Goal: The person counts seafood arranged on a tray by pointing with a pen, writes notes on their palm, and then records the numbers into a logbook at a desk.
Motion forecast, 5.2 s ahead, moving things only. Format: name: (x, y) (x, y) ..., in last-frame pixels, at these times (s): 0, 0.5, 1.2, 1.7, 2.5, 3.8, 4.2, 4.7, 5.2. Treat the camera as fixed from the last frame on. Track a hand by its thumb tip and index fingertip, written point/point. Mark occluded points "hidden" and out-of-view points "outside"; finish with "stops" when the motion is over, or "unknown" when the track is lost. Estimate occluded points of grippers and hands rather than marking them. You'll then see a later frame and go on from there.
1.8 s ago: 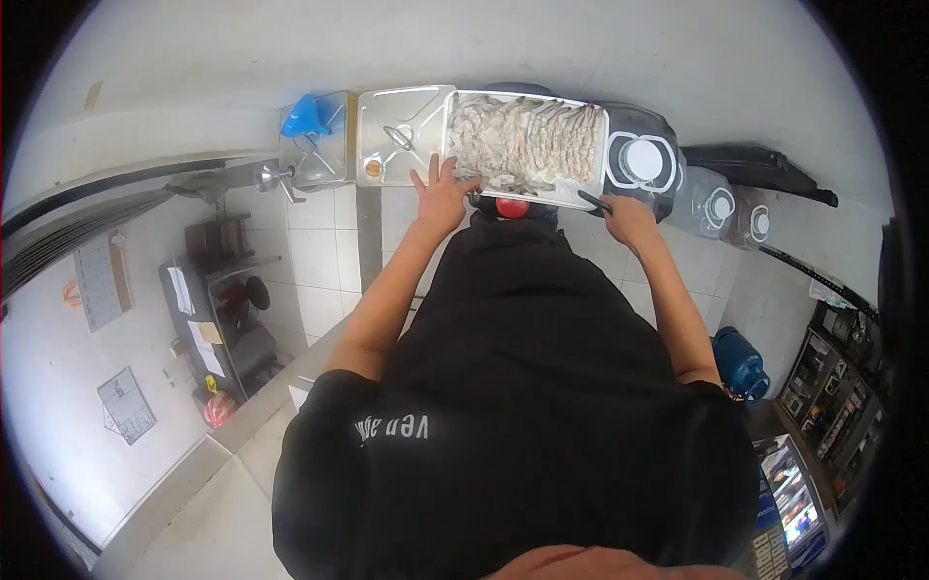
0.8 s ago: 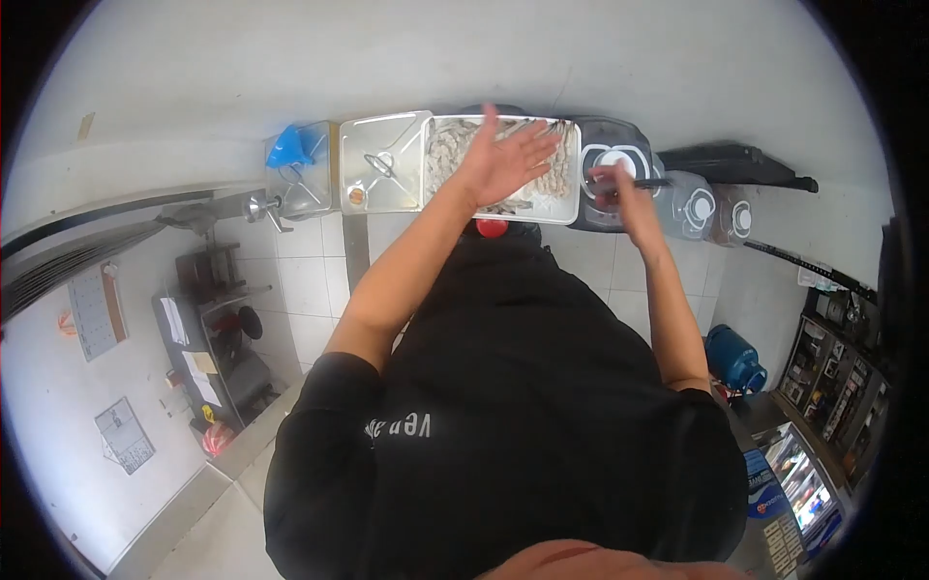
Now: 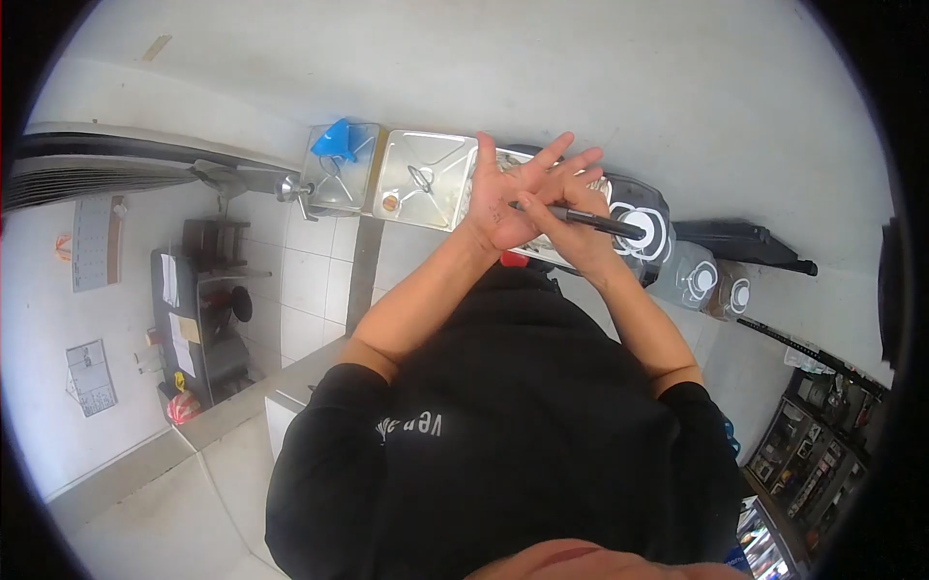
black pen: (578, 217) (580, 224) (682, 221) (640, 240) (459, 217) (175, 252) (178, 284) (178, 303) (183, 305)
left hand: (476, 132)/(578, 136) (478, 136)/(581, 140) (460, 157)/(492, 167) (436, 244)/(425, 228) (373, 302)/(354, 289) (223, 328)/(214, 338) (190, 327)/(185, 331) (181, 318)/(178, 319) (181, 318)/(178, 318)
right hand: (524, 202)/(536, 207) (522, 210)/(536, 216) (644, 182)/(644, 184) (625, 217)/(622, 210) (436, 212)/(447, 213) (173, 259)/(175, 256) (179, 288)/(177, 287) (179, 306)/(177, 308) (186, 305)/(182, 309)

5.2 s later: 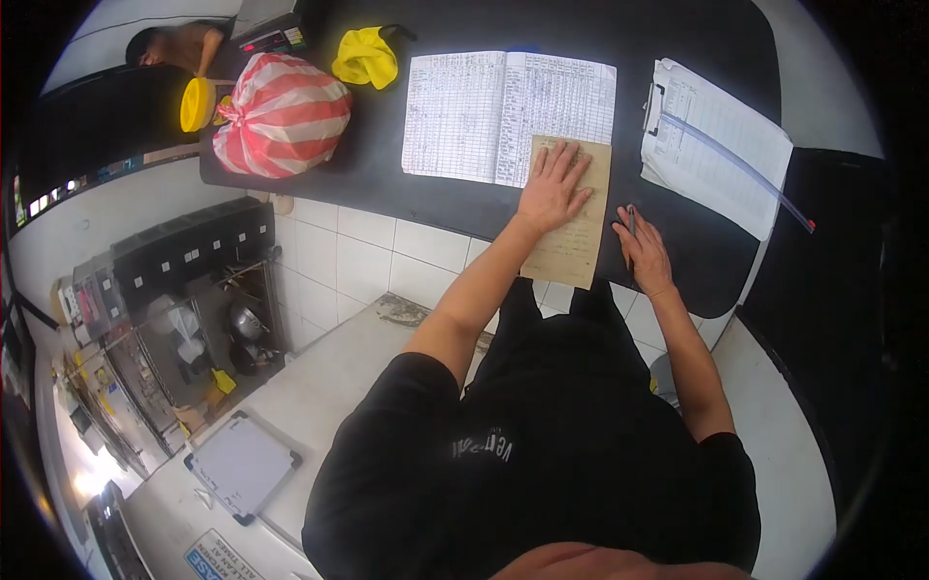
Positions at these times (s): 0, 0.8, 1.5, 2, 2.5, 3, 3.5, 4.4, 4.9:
black pen: (631, 235) (639, 192) (621, 153) stops
right hand: (628, 243)/(619, 223) (616, 162)/(617, 155) (591, 125)/(602, 141) stops

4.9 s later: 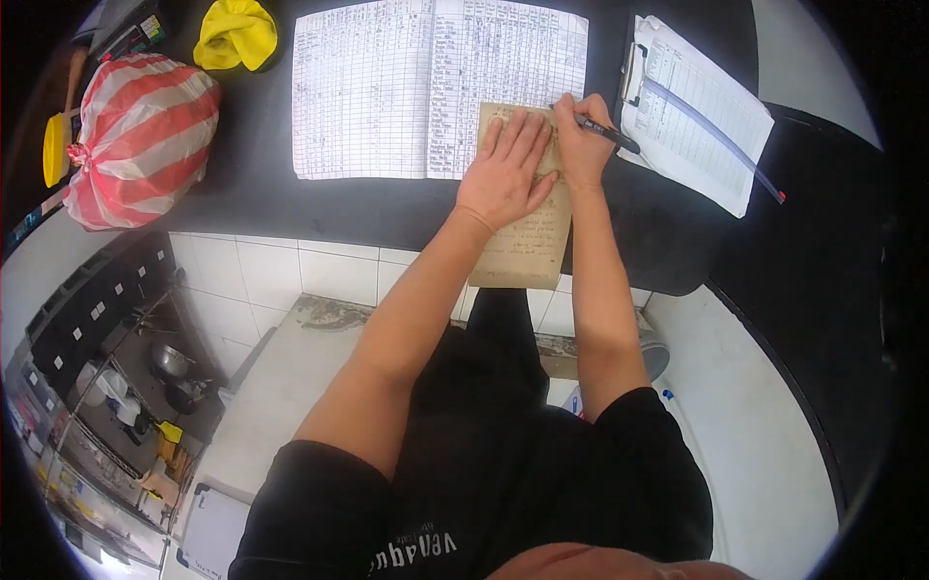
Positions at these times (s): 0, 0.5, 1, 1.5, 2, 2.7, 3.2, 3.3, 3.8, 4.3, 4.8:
black pen: (595, 128) (664, 217) (672, 221) (668, 218) stops
right hand: (562, 96)/(572, 115) (651, 178)/(646, 198) (663, 184)/(657, 206) (661, 182)/(656, 203) (660, 181)/(654, 200) stops

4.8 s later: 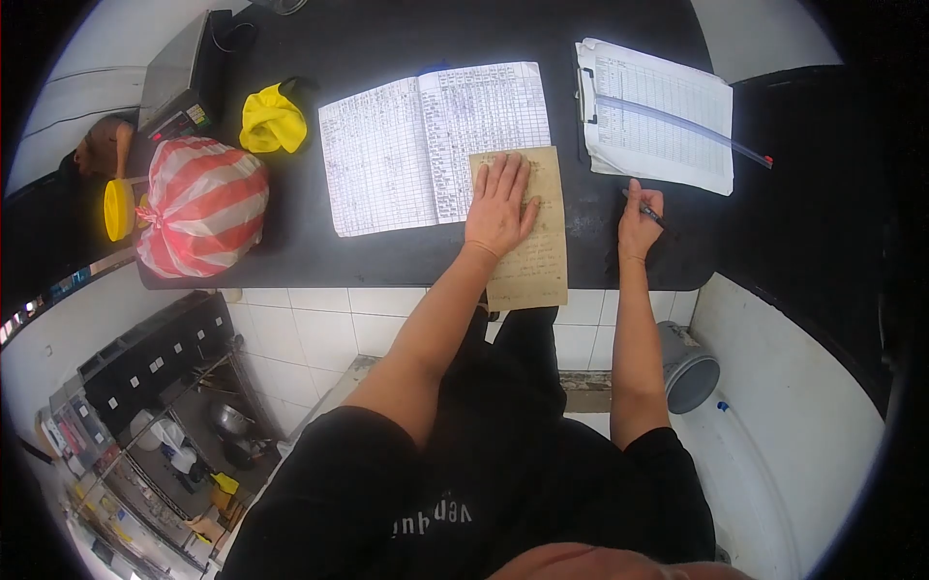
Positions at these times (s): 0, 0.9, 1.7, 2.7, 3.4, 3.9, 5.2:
black pen: (649, 213) (654, 213) (622, 337) (563, 161) (560, 157) (602, 187) (600, 184)
right hand: (632, 182)/(633, 198) (633, 183)/(634, 197) (609, 305)/(611, 313) (531, 139)/(545, 155) (529, 139)/(542, 153) (580, 162)/(586, 179) (571, 157)/(583, 173)

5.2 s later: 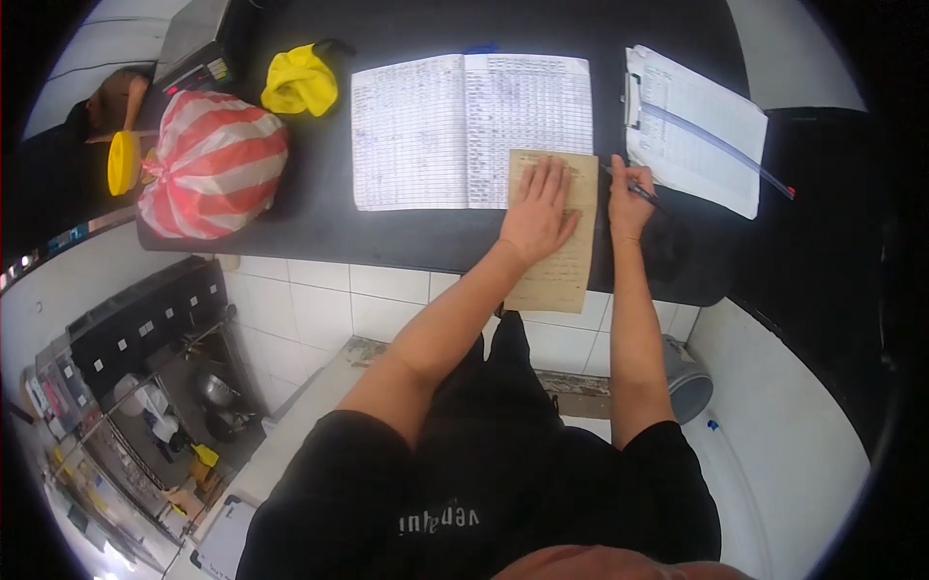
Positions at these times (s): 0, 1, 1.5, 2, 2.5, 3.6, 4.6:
black pen: (636, 190) (635, 192) (635, 191) (606, 164) (600, 163) (601, 164) (626, 171)
right hand: (611, 159)/(620, 176) (608, 161)/(617, 177) (610, 161)/(617, 176) (570, 137)/(584, 153) (571, 137)/(583, 156) (572, 138)/(584, 153) (598, 141)/(603, 160)

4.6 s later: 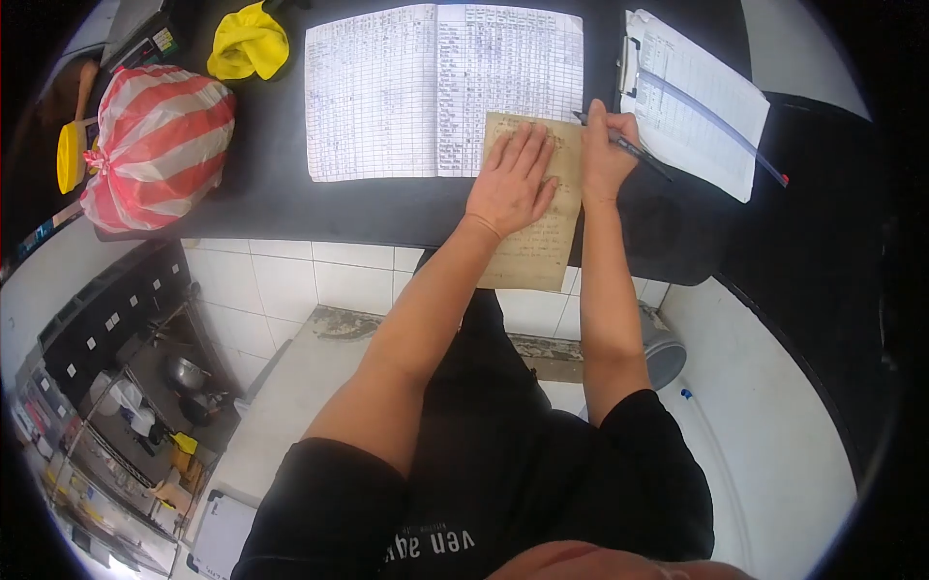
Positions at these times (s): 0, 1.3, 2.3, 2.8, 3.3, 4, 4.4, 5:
black pen: (621, 142) (589, 136) (606, 136) (628, 167) (627, 170) (628, 169) (636, 198) (531, 419)
brown paper sheet with handwriting: (530, 204) (529, 205) (529, 205) (529, 214) (531, 215) (537, 212) (540, 213) (541, 222)
right hand: (591, 107)/(595, 127) (559, 109)/(570, 126) (572, 107)/(581, 126) (610, 134)/(609, 156) (601, 131)/(605, 153) (603, 130)/(606, 148) (620, 168)/(619, 181) (533, 417)/(538, 411)

